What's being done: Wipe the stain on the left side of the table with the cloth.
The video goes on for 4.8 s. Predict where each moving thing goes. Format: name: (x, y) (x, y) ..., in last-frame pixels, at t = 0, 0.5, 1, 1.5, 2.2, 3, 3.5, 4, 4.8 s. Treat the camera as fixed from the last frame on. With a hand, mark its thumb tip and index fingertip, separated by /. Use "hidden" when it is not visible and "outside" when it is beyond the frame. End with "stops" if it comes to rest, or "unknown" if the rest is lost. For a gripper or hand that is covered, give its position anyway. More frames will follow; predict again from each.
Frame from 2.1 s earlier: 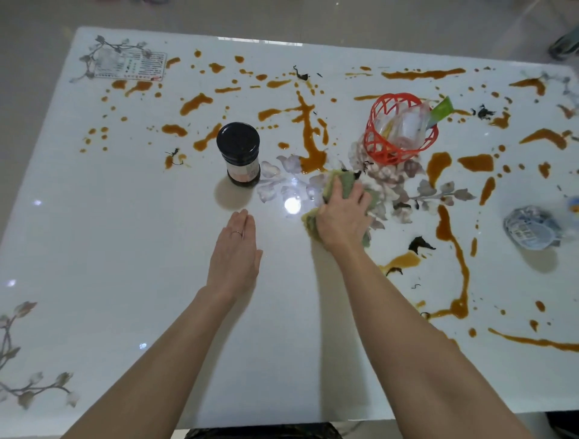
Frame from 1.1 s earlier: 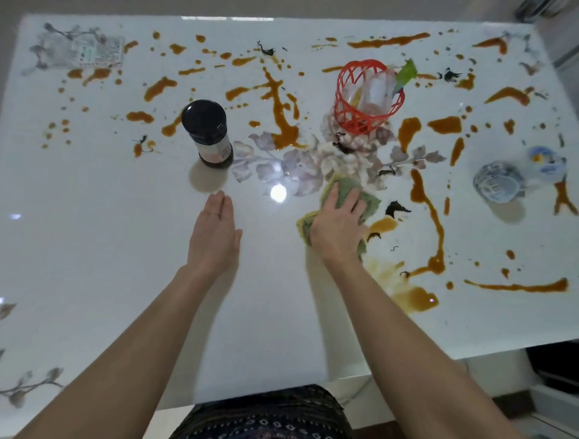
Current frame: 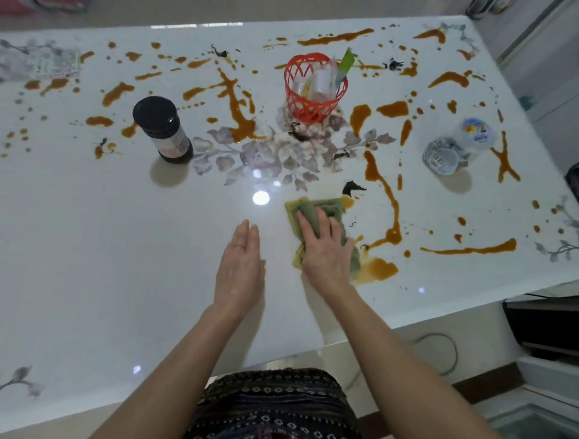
green and yellow cleaning cloth: (320, 232) (336, 231) (360, 250) (371, 253) (408, 252) (391, 251) (373, 238) (366, 214) (354, 167)
left hand: (257, 259)/(252, 221) (287, 281)/(275, 247) (297, 293)/(282, 261) (297, 294)/(281, 264) (300, 288)/(279, 263) (304, 288)/(284, 262) (305, 276)/(283, 248) (295, 239)/(276, 209) (305, 202)/(294, 171)
right hand: (310, 245)/(304, 209) (327, 245)/(313, 212) (352, 271)/(337, 238) (365, 278)/(350, 257) (402, 274)/(392, 259) (389, 280)/(366, 263) (369, 270)/(348, 240) (350, 232)/(344, 193) (345, 173)/(350, 142)

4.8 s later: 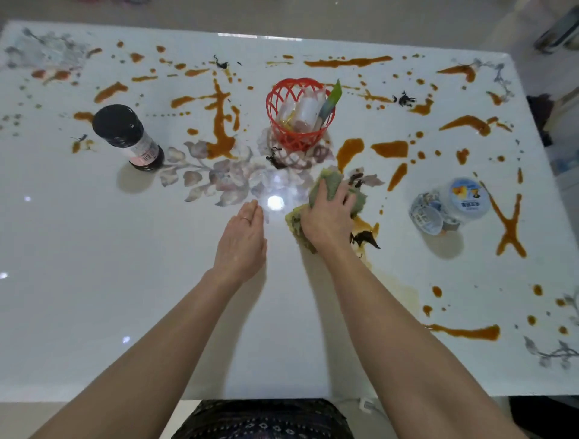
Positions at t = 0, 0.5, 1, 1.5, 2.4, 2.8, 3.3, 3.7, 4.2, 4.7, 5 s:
green and yellow cleaning cloth: (326, 206) (337, 220) (351, 224) (367, 255) (345, 276) (358, 281) (344, 282) (378, 265) (349, 261) (345, 255) (349, 246)
left hand: (259, 235)/(256, 201) (266, 237)/(261, 203) (278, 246)/(277, 217) (275, 238)/(279, 205) (272, 242)/(276, 217) (273, 242)/(276, 214) (272, 243)/(275, 211) (275, 247)/(279, 216) stops
right hand: (313, 211)/(327, 179) (324, 220)/(341, 190) (336, 221)/(363, 195) (360, 243)/(392, 227) (320, 287)/(333, 241) (342, 293)/(342, 254) (323, 291)/(323, 257) (356, 264)/(368, 236) (328, 265)/(332, 234) (323, 255)/(329, 227) (327, 247)/(335, 219)

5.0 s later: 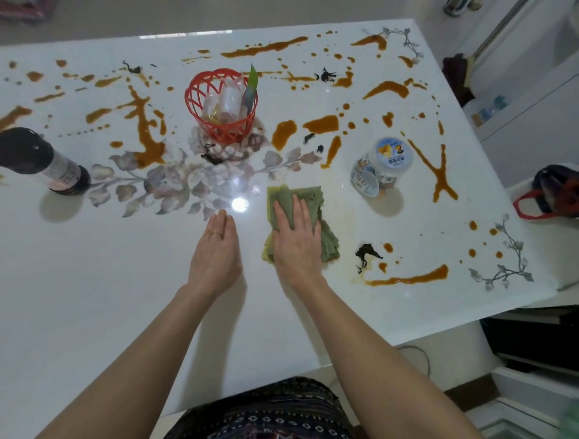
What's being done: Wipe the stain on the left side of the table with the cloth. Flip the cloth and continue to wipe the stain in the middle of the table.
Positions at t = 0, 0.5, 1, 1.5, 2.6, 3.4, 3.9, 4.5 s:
green and yellow cleaning cloth: (299, 224) (295, 219) (299, 217) (309, 225) (308, 256) (312, 224) (277, 244) (279, 256)
left hand: (224, 243)/(223, 212) (225, 242)/(223, 211) (225, 245)/(224, 210) (226, 242)/(225, 209) (295, 245)/(277, 234) (314, 188)/(328, 169) (204, 195)/(204, 182) (221, 245)/(227, 230)
right hand: (280, 231)/(281, 202) (275, 227)/(274, 198) (283, 224)/(279, 196) (294, 232)/(289, 203) (332, 235)/(319, 232) (344, 231)/(333, 229) (281, 224)/(269, 209) (248, 267)/(251, 232)

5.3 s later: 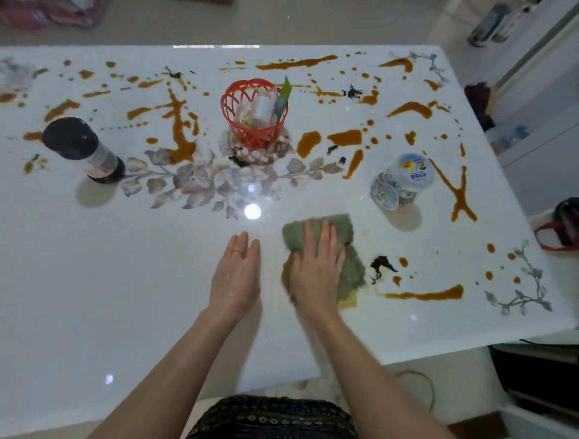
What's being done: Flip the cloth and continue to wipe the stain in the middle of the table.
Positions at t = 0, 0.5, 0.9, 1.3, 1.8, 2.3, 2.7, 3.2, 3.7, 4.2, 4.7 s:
green and yellow cleaning cloth: (323, 260) (335, 240) (330, 281) (284, 304) (305, 274) (312, 234) (340, 277) (384, 300) (412, 314) (385, 317) (372, 290)
right hand: (299, 252)/(313, 225) (317, 234)/(326, 204) (311, 282)/(304, 255) (255, 321)/(250, 306) (277, 287)/(279, 253) (289, 229)/(293, 206) (322, 280)/(317, 254) (364, 310)/(352, 284) (397, 327)/(378, 303) (368, 337)/(352, 315) (357, 300)/(349, 269)

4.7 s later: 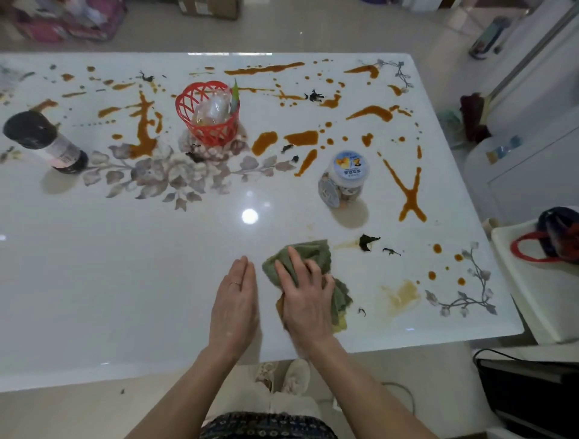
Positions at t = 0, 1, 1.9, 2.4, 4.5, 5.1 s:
green and yellow cleaning cloth: (307, 283) (346, 248) (354, 295) (392, 304) (413, 285) (461, 288)
left hand: (248, 295)/(245, 261) (245, 253)/(243, 229) (291, 274)/(284, 244) (324, 300)/(320, 265) (364, 281)/(349, 263) (394, 308)/(378, 283)
right hand: (293, 292)/(286, 261) (336, 241)/(350, 214) (338, 309)/(323, 281) (379, 325)/(362, 308) (403, 306)/(382, 286) (458, 306)/(433, 297)

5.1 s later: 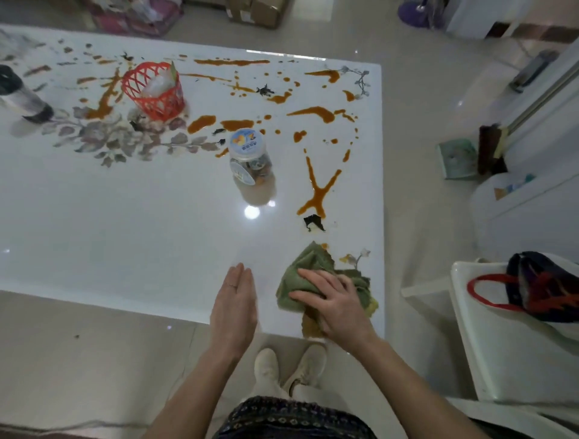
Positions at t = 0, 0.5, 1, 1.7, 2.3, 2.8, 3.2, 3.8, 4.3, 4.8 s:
green and yellow cleaning cloth: (325, 289) (341, 279) (348, 264) (353, 240) (351, 246) (336, 235) (325, 227) (312, 214) (332, 207) (342, 189)
left hand: (247, 290)/(244, 265) (262, 300)/(250, 270) (287, 288)/(261, 266) (291, 291)/(275, 255) (290, 292)/(276, 258) (291, 293)/(276, 262) (284, 284)/(276, 256) (288, 285)/(277, 258) (287, 274)/(275, 247) (292, 267)/(273, 242)
right hand: (316, 306)/(294, 292) (334, 289)/(313, 276) (338, 287)/(322, 267) (355, 257)/(331, 250) (346, 269)/(326, 251) (328, 259)/(308, 233) (314, 258)/(294, 219) (302, 224)/(283, 198) (326, 223)/(303, 199) (339, 208)/(316, 184)

